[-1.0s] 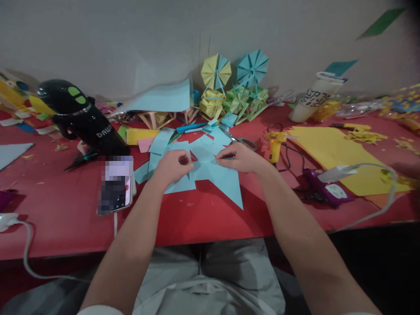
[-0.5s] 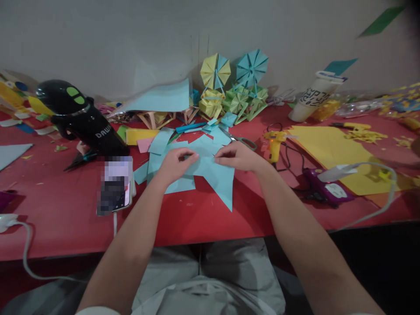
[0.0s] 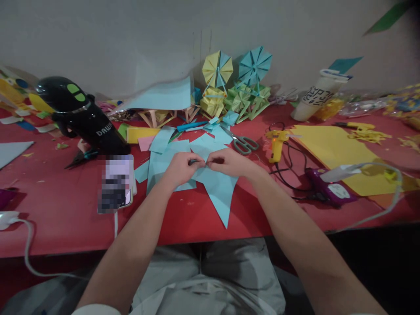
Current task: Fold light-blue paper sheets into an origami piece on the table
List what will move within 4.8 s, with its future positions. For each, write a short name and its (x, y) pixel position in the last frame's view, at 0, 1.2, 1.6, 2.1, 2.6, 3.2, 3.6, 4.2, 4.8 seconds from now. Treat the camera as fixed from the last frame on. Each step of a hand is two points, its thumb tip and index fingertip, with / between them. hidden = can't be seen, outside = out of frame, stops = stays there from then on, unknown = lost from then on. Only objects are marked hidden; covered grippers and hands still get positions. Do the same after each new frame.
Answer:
light-blue folded paper sheet: (211, 173) (207, 165) (208, 161) (207, 143) (203, 150) (203, 153) (204, 163) stops
left hand: (202, 163)/(205, 166) (193, 159)/(196, 161) (182, 158)/(183, 159) (201, 159)/(198, 138) (196, 155)/(190, 143) (189, 162)/(201, 144) (193, 163)/(199, 153) (195, 162)/(201, 155) (197, 162)/(202, 153)
right hand: (210, 166)/(211, 170) (208, 161)/(209, 167) (221, 152)/(220, 156) (216, 147)/(213, 131) (210, 143)/(203, 145) (206, 150)/(199, 148) (215, 157)/(213, 138) (214, 151)/(211, 152) (216, 153)/(212, 150)

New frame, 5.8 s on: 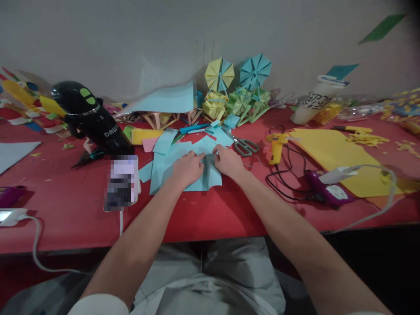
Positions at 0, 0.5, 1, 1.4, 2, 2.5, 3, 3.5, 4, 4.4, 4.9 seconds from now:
left hand: (200, 163)/(204, 154) (200, 163)/(205, 155) (200, 163)/(204, 154) (201, 163)/(204, 154) (200, 162)/(201, 155) (199, 162)/(201, 155) (199, 160)/(200, 158) (199, 159)/(200, 158) stops
right hand: (218, 157)/(214, 154) (218, 157)/(214, 153) (219, 158)/(217, 152) (216, 158)/(218, 153) (212, 155)/(211, 156) (213, 158)/(211, 154) (214, 158)/(211, 152) (210, 158)/(213, 152) (212, 159)/(212, 152) (210, 161)/(213, 152) (214, 170)/(215, 149)

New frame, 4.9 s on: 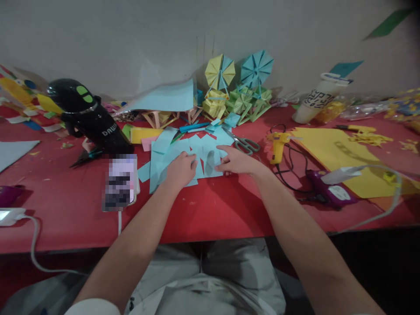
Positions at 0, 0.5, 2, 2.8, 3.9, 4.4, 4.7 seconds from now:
light-blue folded paper sheet: (207, 160) (207, 161) (205, 156) (204, 152) (212, 173) (206, 165) (207, 170)
left hand: (195, 162)/(196, 158) (198, 161)/(196, 157) (212, 167)/(207, 144) (190, 136)/(199, 151) (210, 162)/(205, 162) (206, 159)/(200, 152) (202, 151)/(201, 151)
right hand: (214, 170)/(215, 148) (212, 175)/(212, 151) (208, 144)/(214, 150) (212, 140)/(222, 148) (221, 151)/(216, 152) (210, 147)/(215, 154) (205, 159)/(206, 158)

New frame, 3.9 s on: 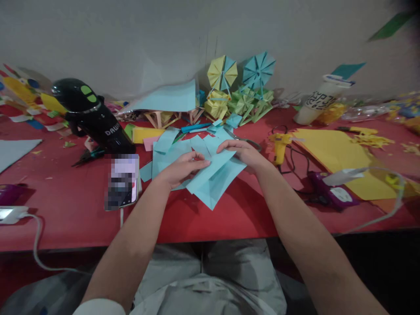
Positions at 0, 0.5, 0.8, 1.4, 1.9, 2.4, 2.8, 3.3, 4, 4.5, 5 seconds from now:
light-blue folded paper sheet: (214, 173) (208, 166) (209, 171) (206, 171) (205, 172) (205, 172) (203, 167) (204, 171) (207, 164) (212, 159) (207, 163)
left hand: (212, 162)/(207, 163) (208, 159)/(202, 152) (205, 151)/(203, 151) (203, 152)/(195, 147) (204, 153)/(197, 148) (204, 154)/(196, 147) (193, 141)/(194, 144) (197, 152)/(195, 148) (194, 149)/(192, 150) (187, 134)/(199, 147) (203, 153)/(192, 147)
right hand: (223, 152)/(218, 152) (212, 147)/(217, 154) (207, 159)/(207, 158) (203, 158)/(207, 162) (201, 160)/(217, 164) (200, 161)/(212, 165) (208, 147)/(219, 158) (205, 155)/(222, 159) (215, 150)/(233, 153) (216, 149)/(230, 154) (204, 154)/(212, 159)

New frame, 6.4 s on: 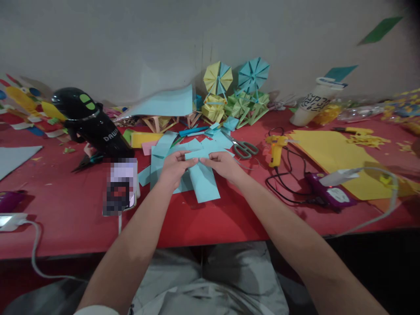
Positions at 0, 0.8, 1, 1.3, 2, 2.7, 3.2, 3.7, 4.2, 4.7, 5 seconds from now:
light-blue folded paper sheet: (203, 176) (200, 181) (199, 182) (199, 183) (201, 180) (204, 176) (206, 173) (205, 167) (207, 162) (210, 158) (212, 156)
left hand: (200, 159)/(192, 153) (202, 160)/(200, 157) (202, 160)/(200, 158) (202, 160)/(200, 158) (202, 157)/(199, 155) (197, 151)/(191, 154) (201, 153)/(197, 158) (204, 156)/(198, 161) (206, 160)/(202, 161) (207, 164)/(202, 164) (205, 162)/(200, 168)
right hand: (197, 159)/(212, 166) (200, 162)/(211, 168) (200, 163)/(211, 169) (199, 163)/(212, 169) (202, 160)/(212, 168) (205, 154)/(212, 164) (208, 151)/(216, 161) (212, 147)/(217, 158) (217, 142)/(222, 154) (219, 139)/(225, 151) (223, 136)/(227, 148)

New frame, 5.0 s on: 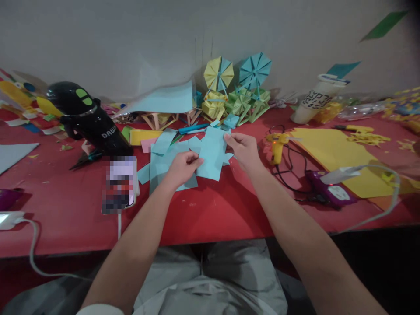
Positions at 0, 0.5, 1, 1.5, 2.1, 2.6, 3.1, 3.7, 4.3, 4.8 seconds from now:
light-blue folded paper sheet: (213, 153) (215, 150) (213, 151) (210, 166) (207, 180) (203, 178) (202, 174) (203, 171) (204, 166) (210, 157)
left hand: (205, 159)/(200, 165) (204, 160)/(199, 167) (203, 157)/(200, 163) (201, 163)/(200, 168) (209, 171)/(207, 175) (203, 168)/(202, 173) (200, 166)/(199, 171) (201, 163)/(203, 165) (196, 162)/(197, 164) (189, 161)/(189, 163)
right hand: (224, 133)/(228, 145) (228, 131)/(231, 142) (226, 133)/(227, 141) (214, 155)/(216, 149) (209, 170)/(208, 171) (217, 167)/(216, 168) (220, 158)/(220, 159) (210, 162)/(210, 166) (210, 153)/(210, 157) (224, 143)/(224, 146)

